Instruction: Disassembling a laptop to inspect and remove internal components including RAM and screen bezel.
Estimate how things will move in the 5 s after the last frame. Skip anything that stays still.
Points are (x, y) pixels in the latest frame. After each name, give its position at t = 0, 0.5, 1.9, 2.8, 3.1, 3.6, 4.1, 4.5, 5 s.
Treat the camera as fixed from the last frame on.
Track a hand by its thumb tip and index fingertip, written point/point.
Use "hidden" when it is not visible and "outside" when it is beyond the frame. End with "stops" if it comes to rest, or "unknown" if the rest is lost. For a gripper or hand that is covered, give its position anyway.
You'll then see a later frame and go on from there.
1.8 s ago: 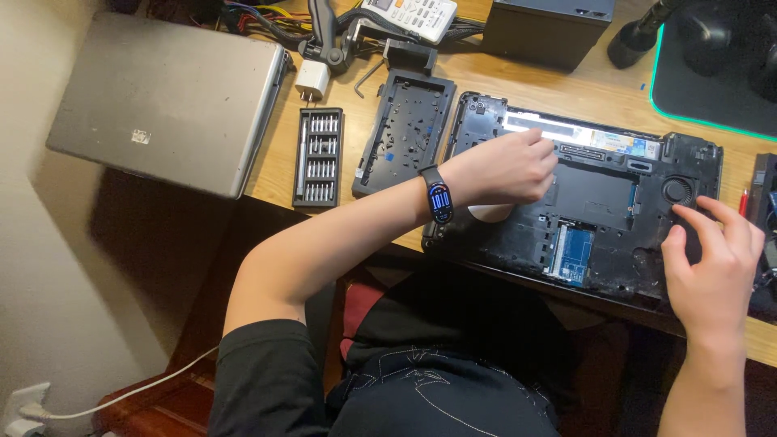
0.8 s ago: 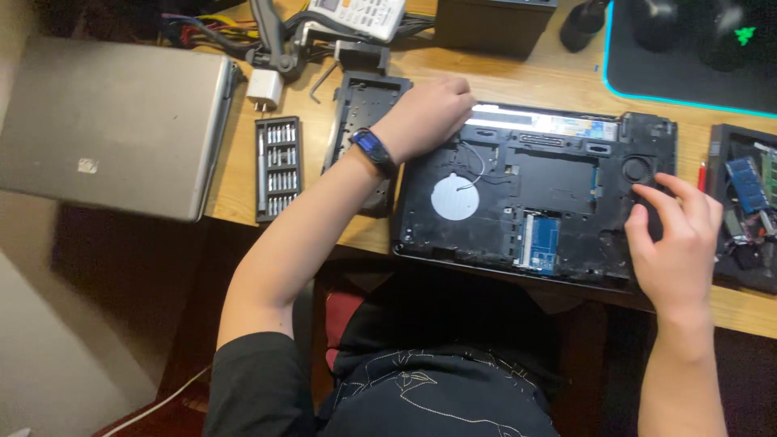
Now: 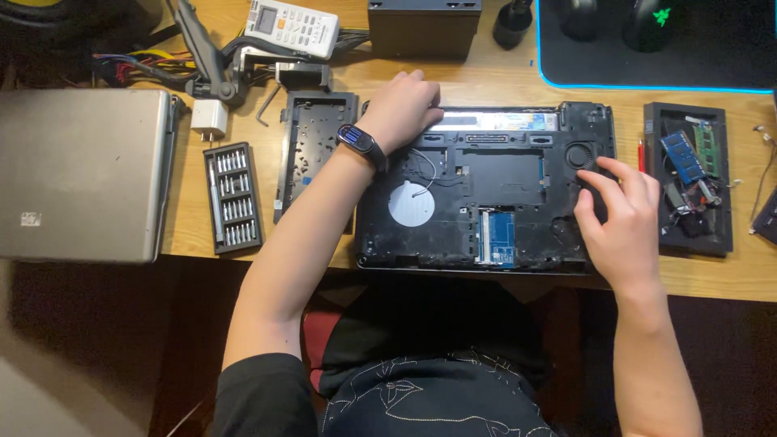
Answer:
black Dell laptop: (486, 188) (489, 181) (497, 195) (498, 189) (495, 190) (489, 191) (527, 181) (634, 216) (495, 112)
left hand: (438, 115)/(428, 108) (493, 270)/(498, 222) (487, 283)/(503, 247) (392, 270)/(378, 224) (389, 268)/(372, 224) (397, 271)/(379, 226) (425, 275)/(397, 222) (498, 292)/(479, 232) (507, 276)/(475, 238)
right hand: (583, 194)/(583, 180) (611, 189)/(610, 177) (512, 282)/(510, 233) (586, 262)/(604, 221) (590, 240)/(622, 211) (615, 242)/(626, 220) (691, 269)/(727, 246) (751, 350)/outside (543, 203)/(556, 146)

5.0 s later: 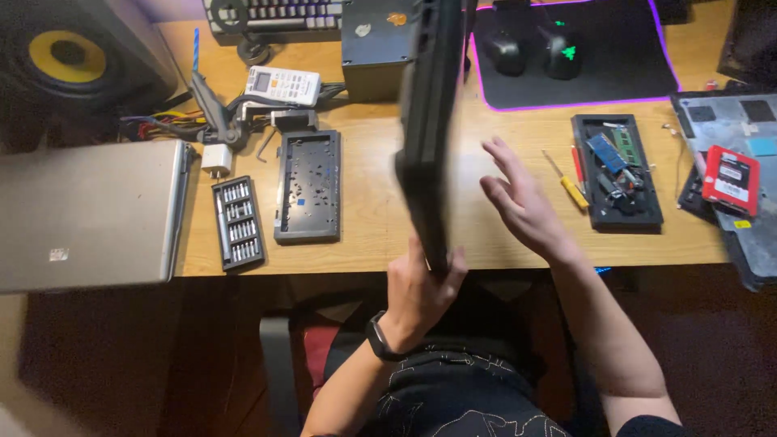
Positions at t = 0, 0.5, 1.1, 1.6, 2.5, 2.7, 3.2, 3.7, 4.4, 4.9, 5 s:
black Dell laptop: (431, 121) (404, 178) (428, 190) (440, 202) (442, 180) stops
left hand: (461, 250)/(430, 220) (455, 246)/(457, 237) (458, 249)/(464, 236) (463, 272)/(489, 281) (469, 267)/(475, 257) (460, 271)/(464, 260) (453, 270)/(455, 267) (454, 273)/(456, 269) (439, 294)/(443, 275) (438, 289)/(438, 257) (437, 284)/(430, 253)
right hand: (483, 189)/(487, 146) (506, 193)/(510, 166) (532, 185)/(539, 158) (532, 160)/(542, 135) (529, 123)/(537, 98) (550, 70)/(561, 48) (538, 59)/(550, 23) (542, 43)/(554, 17) (452, 256)/(424, 211) (453, 252)/(440, 218) (454, 249)/(442, 219)

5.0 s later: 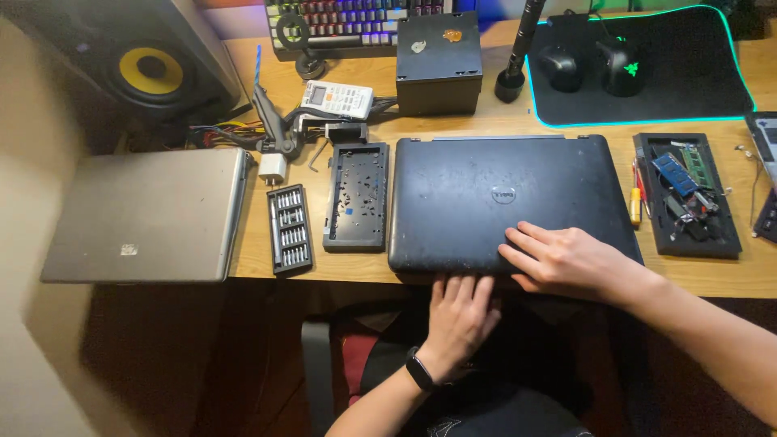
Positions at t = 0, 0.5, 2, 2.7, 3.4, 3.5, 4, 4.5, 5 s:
black Dell laptop: (510, 204) (512, 207) (503, 156) (502, 162) stops
yellow-handled screwdriver: (635, 197) (635, 197) (635, 197) (635, 197) (648, 204) (662, 201) (668, 197) (657, 183) (662, 198)
left hand: (494, 308)/(489, 276) (489, 290)/(487, 259) (487, 293)/(489, 252) (498, 280)/(496, 246) (591, 237)/(608, 202) (597, 234)/(610, 200) (596, 231)/(614, 200) (596, 232)/(611, 202) (595, 232)/(608, 202)
right hand: (518, 274)/(507, 243) (535, 259)/(529, 229) unknown

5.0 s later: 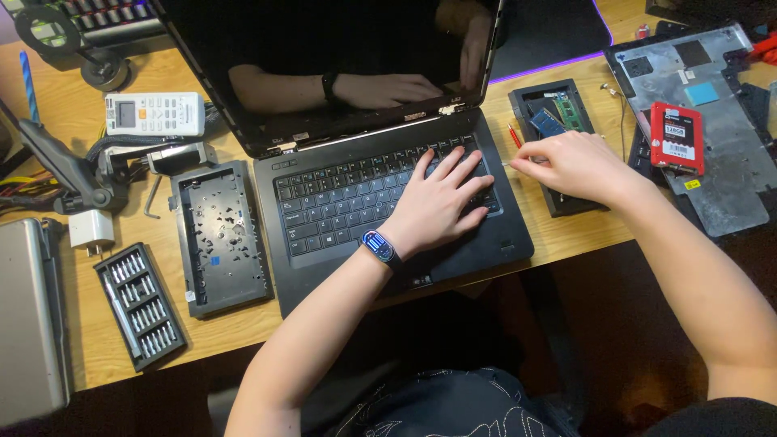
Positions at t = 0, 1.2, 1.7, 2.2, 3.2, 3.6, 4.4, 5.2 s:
yellow-handled screwdriver: (537, 161) (533, 182) (528, 181) (523, 181) (536, 155) (454, 181) (209, 197) (214, 187)
left hand: (483, 213)/(489, 178) (483, 214)/(487, 180) (481, 214)/(485, 179) (478, 214)/(482, 181) (475, 214)/(479, 180) (456, 215)/(459, 174) (209, 214)/(219, 185) (205, 207)/(221, 178)
right hand: (515, 169)/(522, 165) (518, 180)/(520, 175) (514, 182)/(514, 173) (511, 180)/(515, 174) (518, 164)/(531, 161) (472, 161)/(467, 161) (320, 160)/(321, 142) (321, 156)/(319, 149)

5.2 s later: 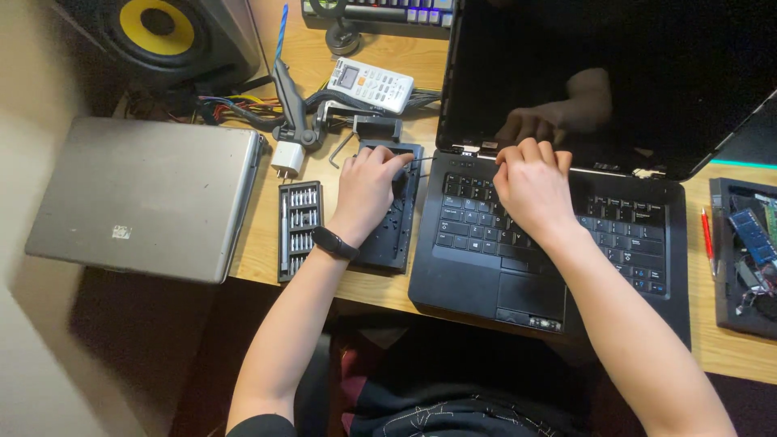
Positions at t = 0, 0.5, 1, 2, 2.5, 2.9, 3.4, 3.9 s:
left hand: (387, 176)/(410, 157) (389, 168)/(410, 157) (385, 173)/(407, 165) (397, 164)/(412, 163) stops
right hand: (502, 170)/(503, 164) (504, 173)/(504, 175) (499, 179)/(500, 180) (498, 184)/(494, 181) (493, 186)/(489, 179) (468, 176)/(461, 165) (455, 167)/(442, 161) (441, 160)/(438, 157)

